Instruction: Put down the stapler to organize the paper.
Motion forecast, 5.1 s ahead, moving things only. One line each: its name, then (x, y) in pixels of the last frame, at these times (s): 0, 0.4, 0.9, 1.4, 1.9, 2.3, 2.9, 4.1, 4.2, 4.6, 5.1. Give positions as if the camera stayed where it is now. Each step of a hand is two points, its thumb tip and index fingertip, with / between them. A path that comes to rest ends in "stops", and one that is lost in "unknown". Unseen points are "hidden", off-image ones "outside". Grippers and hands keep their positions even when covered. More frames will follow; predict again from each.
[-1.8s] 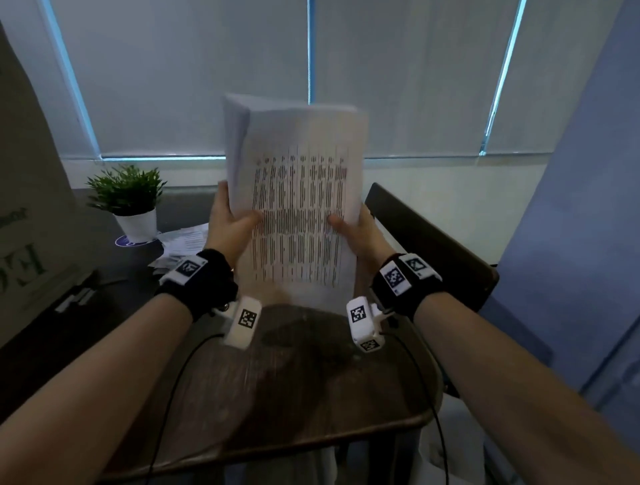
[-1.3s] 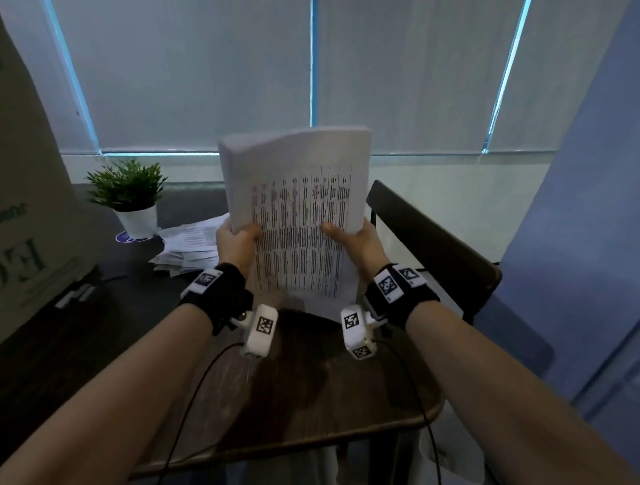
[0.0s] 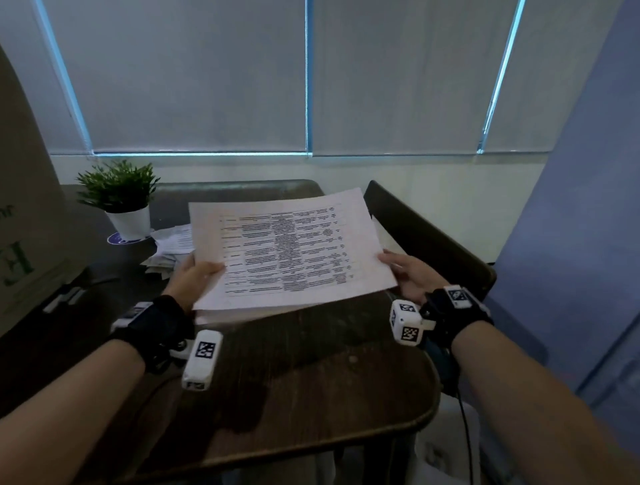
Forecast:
thick stack of printed paper: (288, 254) (287, 265) (287, 268) (283, 269) (278, 267) (283, 272) (290, 305) (291, 334) stops
thin sheaf of printed sheets: (176, 239) (176, 239) (176, 239) (176, 239) (176, 239) (176, 239) (176, 239) (187, 206) (190, 206) (186, 208) (185, 213)
left hand: (221, 268)/(220, 252) (212, 275)/(211, 250) (211, 277)/(216, 254) (208, 271)/(215, 250) (204, 271)/(209, 252) (211, 270)/(215, 256) (220, 300)/(216, 308) (184, 238)/(174, 242) (185, 239)/(173, 244) (170, 257)/(160, 258) (170, 266)/(156, 253)
right hand: (372, 258)/(365, 256) (354, 266)/(354, 241) (358, 269)/(352, 250) (366, 254)/(373, 234) (350, 250)/(346, 235) (353, 258)/(346, 244) (352, 293)/(353, 294) (258, 230)/(261, 235) (254, 232)/(262, 234) (255, 241)/(261, 241) (236, 236)/(252, 241)

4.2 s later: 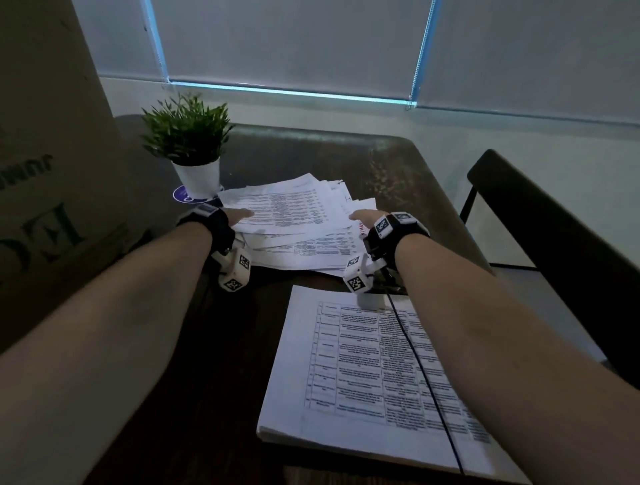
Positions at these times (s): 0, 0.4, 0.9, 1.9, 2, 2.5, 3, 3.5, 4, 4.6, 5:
thin sheaf of printed sheets: (285, 210) (276, 207) (272, 211) (262, 199) (261, 196) (254, 166) (255, 172) (263, 180) (289, 157) (280, 162) (272, 180)
left hand: (258, 215)/(242, 216) (239, 235)/(227, 231) (238, 247)/(222, 225) (222, 238)/(213, 212) (220, 239)/(215, 212) (230, 203)/(226, 192) (220, 195)/(215, 184) (230, 199)/(224, 182) (257, 213)/(253, 196) (249, 188)/(246, 180) (246, 193)/(262, 174)
right hand: (346, 220)/(354, 220) (345, 232)/(351, 229) (322, 220)/(338, 225) (324, 218)/(335, 227) (321, 213)/(331, 220) (333, 199)/(331, 193) (325, 172)/(329, 165) (319, 198)/(319, 189) (314, 182)/(316, 186) (306, 180)/(311, 169) (314, 157)/(313, 122)

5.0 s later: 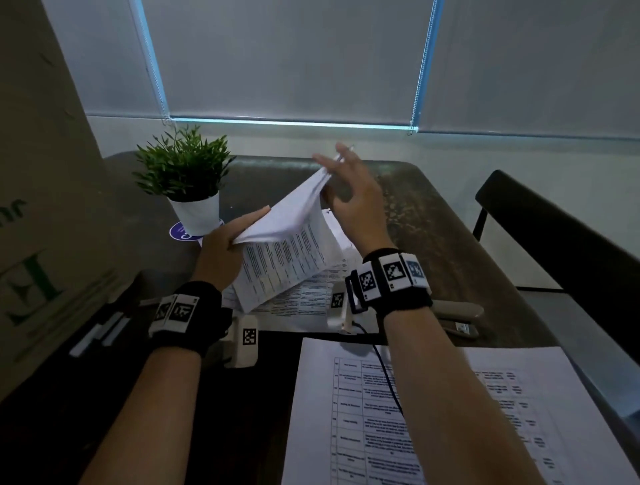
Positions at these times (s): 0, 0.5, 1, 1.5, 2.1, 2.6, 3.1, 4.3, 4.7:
thin sheaf of printed sheets: (288, 240) (286, 236) (282, 215) (290, 202) (290, 223) (295, 194) (293, 208) hidden (176, 441)
left hand: (248, 231)/(266, 209) (249, 227)/(262, 208) (235, 225)/(228, 203) (239, 243)/(246, 223) (235, 251)/(249, 226) (236, 223)/(235, 209) (244, 229)/(248, 217) unknown
right hand: (323, 189)/(321, 151) (331, 187)/(333, 158) (326, 219)/(327, 207) (306, 226)/(324, 230) (348, 183)/(372, 134) (363, 149)/(367, 101) (350, 146)/(378, 107) unknown

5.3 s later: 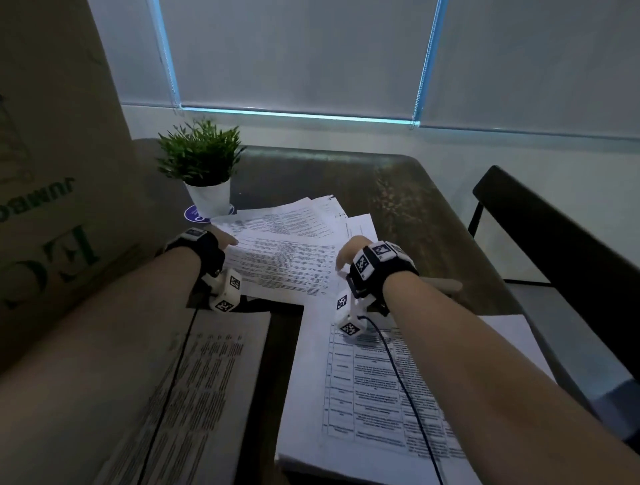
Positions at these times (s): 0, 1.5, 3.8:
small bunch of printed sheets: (282, 265) (289, 256) (506, 181)
left hand: (237, 243)/(217, 237) (241, 251)/(233, 254) (325, 305)/(307, 305)
right hand: (334, 276)/(335, 272) (334, 255)/(348, 255) (568, 260)/(560, 254)

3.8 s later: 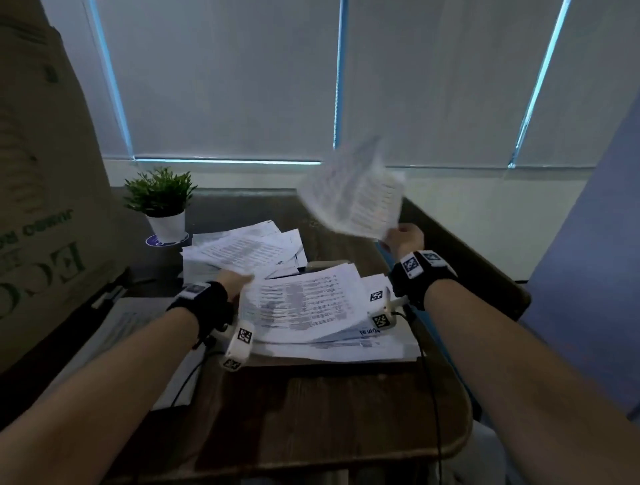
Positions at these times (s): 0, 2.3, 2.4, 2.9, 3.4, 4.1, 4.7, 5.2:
thin sheaf of printed sheets: (125, 330) (125, 330) (125, 330) (125, 330) (125, 330) (140, 334) (150, 337) (144, 267)
small bunch of printed sheets: (350, 192) (329, 275) (315, 276) (276, 211) (314, 264) (142, 350) hidden hidden
small set of printed sheets: (305, 303) (281, 327) stops
left hand: (255, 275)/(246, 282) (254, 269)/(256, 266) (228, 251)/(221, 249) (239, 238)/(243, 244) (273, 260)/(274, 257) (88, 325)/(72, 330) (96, 331)/(88, 325) (68, 274)/(81, 277)
right hand: (390, 232)/(386, 229) (357, 308)/(357, 300) (365, 286)/(367, 286) (299, 213)/(305, 228) (330, 268)/(333, 256) (182, 304)/(192, 303) (175, 329)/(202, 315) (174, 265)/(181, 252)

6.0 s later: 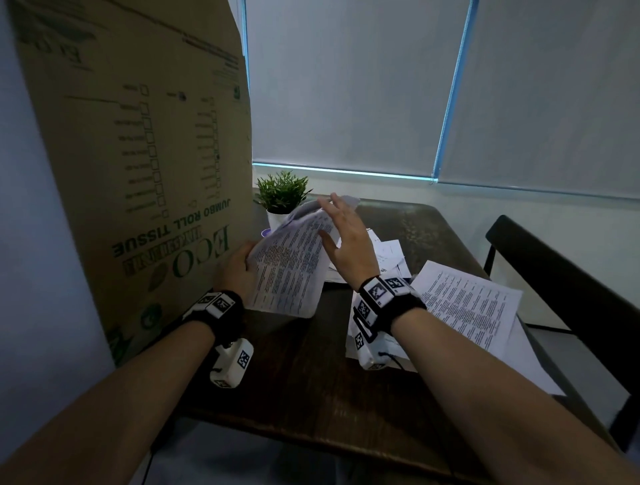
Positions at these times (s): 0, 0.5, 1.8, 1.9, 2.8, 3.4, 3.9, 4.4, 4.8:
thin sheaf of printed sheets: (292, 260) (273, 285) (267, 370) stops
small set of printed sheets: (465, 310) (465, 310) (455, 312) (427, 319) stops
messy pile of printed papers: (385, 257) (385, 257) (385, 257) (385, 257) (351, 249) (350, 246) (347, 255) (344, 250) (346, 250)
left hand: (250, 255)/(260, 241) (245, 281)/(237, 276) (411, 278)/(402, 284) (403, 258)/(401, 263) (306, 252)/(296, 249) (303, 259)/(297, 251) (322, 253)/(312, 255) (307, 261)/(301, 258) (311, 258)/(302, 255)
right hand: (319, 231)/(322, 199) (326, 244)/(330, 248) (491, 302)/(505, 310) (478, 269)/(487, 274) (389, 257)/(382, 258) (392, 238)/(393, 238) (374, 239)/(372, 235) (377, 254)/(376, 254) (375, 246)/(376, 246)

